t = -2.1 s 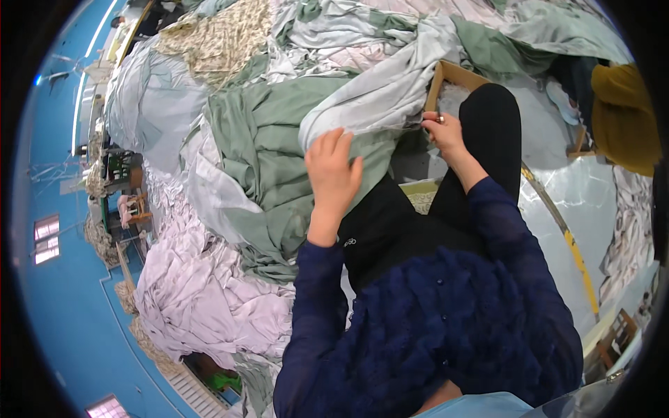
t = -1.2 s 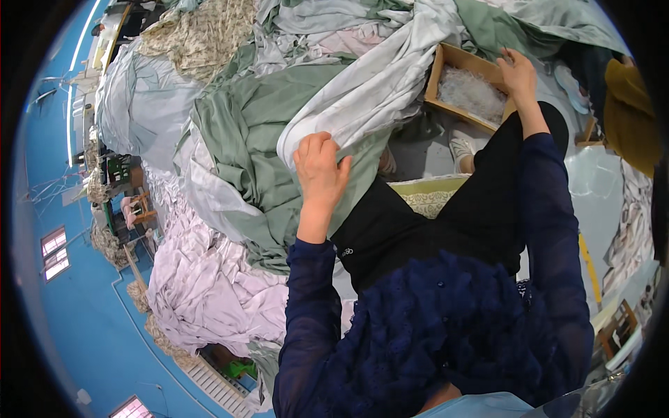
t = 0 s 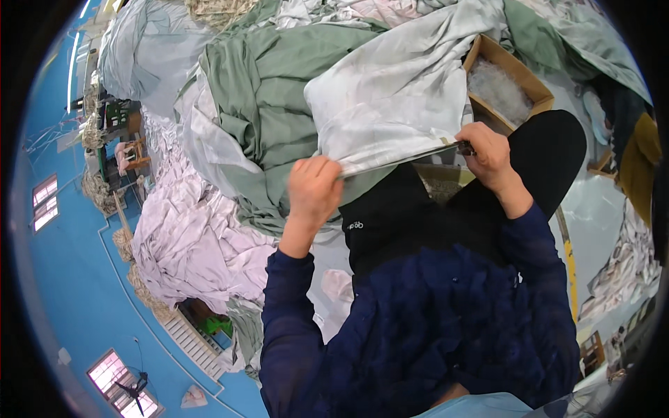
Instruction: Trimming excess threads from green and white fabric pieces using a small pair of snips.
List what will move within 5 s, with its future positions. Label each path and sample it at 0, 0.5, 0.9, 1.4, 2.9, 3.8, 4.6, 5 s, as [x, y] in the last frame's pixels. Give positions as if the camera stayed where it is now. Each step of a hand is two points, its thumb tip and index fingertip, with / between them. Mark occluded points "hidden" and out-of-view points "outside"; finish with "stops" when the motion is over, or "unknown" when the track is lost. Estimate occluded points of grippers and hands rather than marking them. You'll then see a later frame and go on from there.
small black thread snips: [464, 148] [462, 154] [462, 148] [372, 193] [367, 178] [377, 173] hidden hidden
green and white fabric piece: [392, 104] [380, 137] [377, 135] [369, 128] [365, 122] [362, 129] [364, 132] [367, 128]
left hand: [336, 177]/[337, 170] [307, 222]/[306, 223] [308, 223]/[305, 222] [346, 204]/[348, 215] [338, 192]/[341, 194] [329, 199]/[334, 200] [331, 203]/[336, 207] [333, 207]/[334, 208]
right hand: [468, 147]/[462, 135] [465, 152]/[460, 145] [467, 145]/[462, 141] [374, 195]/[360, 182] [355, 188]/[362, 182] [360, 181]/[361, 175] [429, 101]/[432, 97] [542, 63]/[544, 45]

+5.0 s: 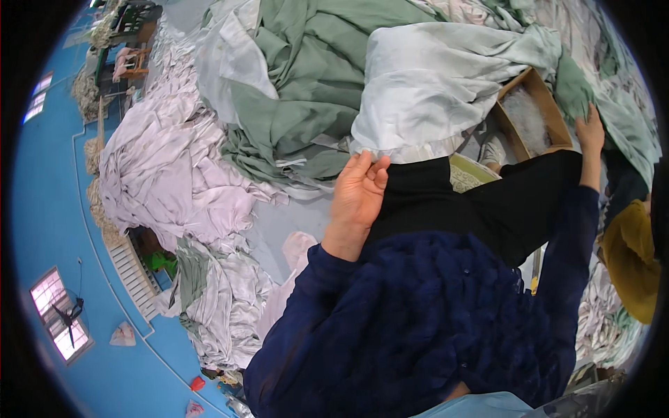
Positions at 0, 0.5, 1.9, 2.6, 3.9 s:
small black thread snips: hidden [403, 150] [429, 144] hidden [501, 108]
left hand: [361, 153]/[361, 155] [374, 158]/[382, 155] [403, 167]/[409, 171] [405, 172]/[401, 173] [414, 178]/[412, 178]
right hand: [579, 114]/[586, 101] [396, 160]/[399, 145] [416, 150]/[420, 149] [541, 113]/[540, 97] [482, 112]/[483, 116]

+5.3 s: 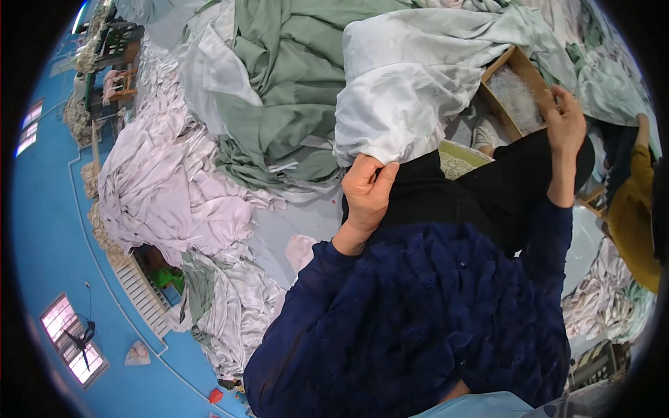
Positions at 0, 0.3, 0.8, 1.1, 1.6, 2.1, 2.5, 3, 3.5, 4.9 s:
small black thread snips: hidden [425, 164] [510, 147] [513, 146] [524, 134] [524, 129] [523, 131] [467, 120] [434, 113] hidden
green and white fabric piece: [408, 84] [405, 82] [413, 93] [408, 95] [392, 104] [398, 103] [404, 95] [394, 80] [403, 62] [408, 60]
left hand: [393, 165]/[390, 166] [385, 164]/[385, 152] [331, 131]/[347, 132] [320, 146]/[321, 138] [324, 173]/[324, 169] [317, 170]/[316, 163] [305, 165]/[306, 159] [260, 159]/[265, 156] [389, 130]/[388, 107] [391, 128]/[387, 104]
right hand: [546, 94]/[549, 90] [428, 155]/[411, 132] [499, 145]/[494, 122] [509, 143]/[502, 123] [513, 124]/[512, 111] [512, 121]/[513, 108] [515, 123]/[516, 110] [465, 122]/[467, 112] [420, 114]/[421, 111] [487, 69]/[488, 72]

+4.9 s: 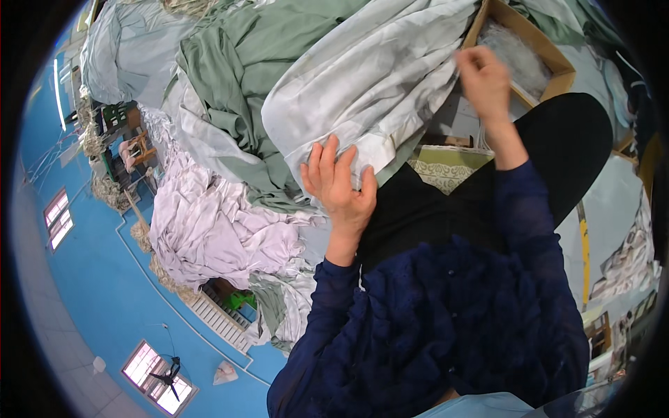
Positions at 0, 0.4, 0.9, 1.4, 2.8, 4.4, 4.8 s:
small black thread snips: hidden [430, 103] [393, 128] [386, 139] [389, 143] [432, 89] [455, 75]
left hand: [366, 171]/[353, 151] [368, 169]/[355, 149] [370, 170]/[359, 152] [371, 170]/[359, 151] [374, 169]/[362, 150] [395, 148]/[390, 133] [399, 140]/[399, 139]
right hand: [458, 54]/[462, 56] [418, 112]/[418, 98] [390, 137]/[395, 130] [389, 144]/[384, 135] [387, 153]/[392, 144] [421, 107]/[427, 109] [436, 90]/[438, 94]

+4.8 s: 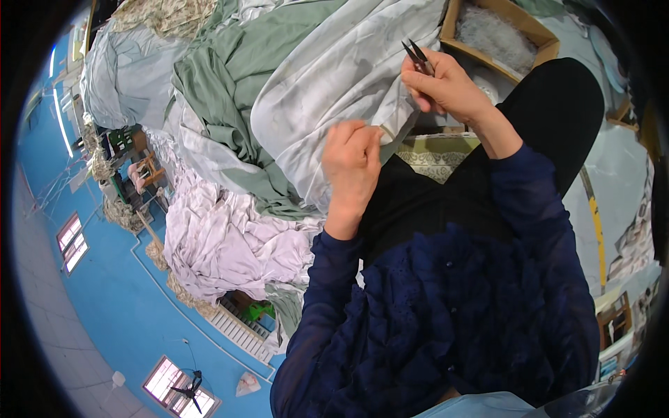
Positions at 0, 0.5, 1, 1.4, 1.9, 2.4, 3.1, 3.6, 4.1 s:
small black thread snips: [419, 60] [387, 136] [376, 144] [410, 104] [452, 40] [423, 60] [391, 85] [379, 103] hidden
green and white fabric piece: [340, 84] [340, 84] [340, 84] [340, 86] [341, 86] [348, 79] [334, 82] [269, 192] [226, 256]
left hand: [376, 132]/[376, 131] [353, 141]/[352, 147] [363, 140]/[359, 148] [359, 140]/[356, 148] [370, 140]/[364, 136] [371, 148]/[369, 138] [259, 198]/[255, 189] [168, 332]/[160, 320] [154, 338]/[145, 341]
right hand: [402, 77]/[407, 81] [389, 146]/[385, 131] [382, 148]/[381, 139] [402, 123]/[392, 107] [432, 47]/[429, 51] unknown

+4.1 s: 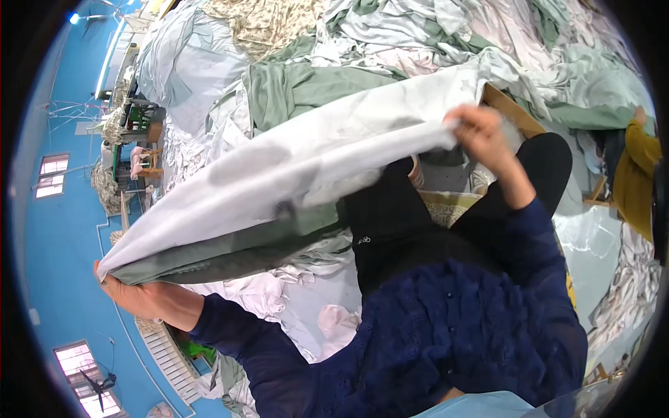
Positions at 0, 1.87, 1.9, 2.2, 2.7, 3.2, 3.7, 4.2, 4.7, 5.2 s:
small black thread snips: hidden [436, 89] [437, 88] [448, 86] [453, 94] [457, 100] [460, 123] [478, 127] [429, 113] [397, 132]
green and white fabric piece: [308, 172] [323, 169] [323, 169] [327, 166] [351, 153] [414, 121] [387, 121] [389, 135] [362, 152] [374, 134]
left hand: [125, 251]/[106, 252] [219, 205]/[221, 205] [220, 203]/[221, 204] [229, 195]/[232, 196] [244, 198]/[246, 201] [408, 124]/[401, 109] [308, 97]/[314, 99] [285, 172]/[281, 170] [270, 195]/[267, 198] [378, 157]/[348, 129]
right hand: [453, 127]/[448, 121] [424, 99]/[426, 104] [425, 97]/[426, 102] [436, 95]/[438, 100] [440, 101]/[441, 104] [443, 110]/[445, 114] [449, 126]/[450, 116] [472, 127]/[466, 115] [416, 123]/[421, 126] [392, 142]/[391, 122]

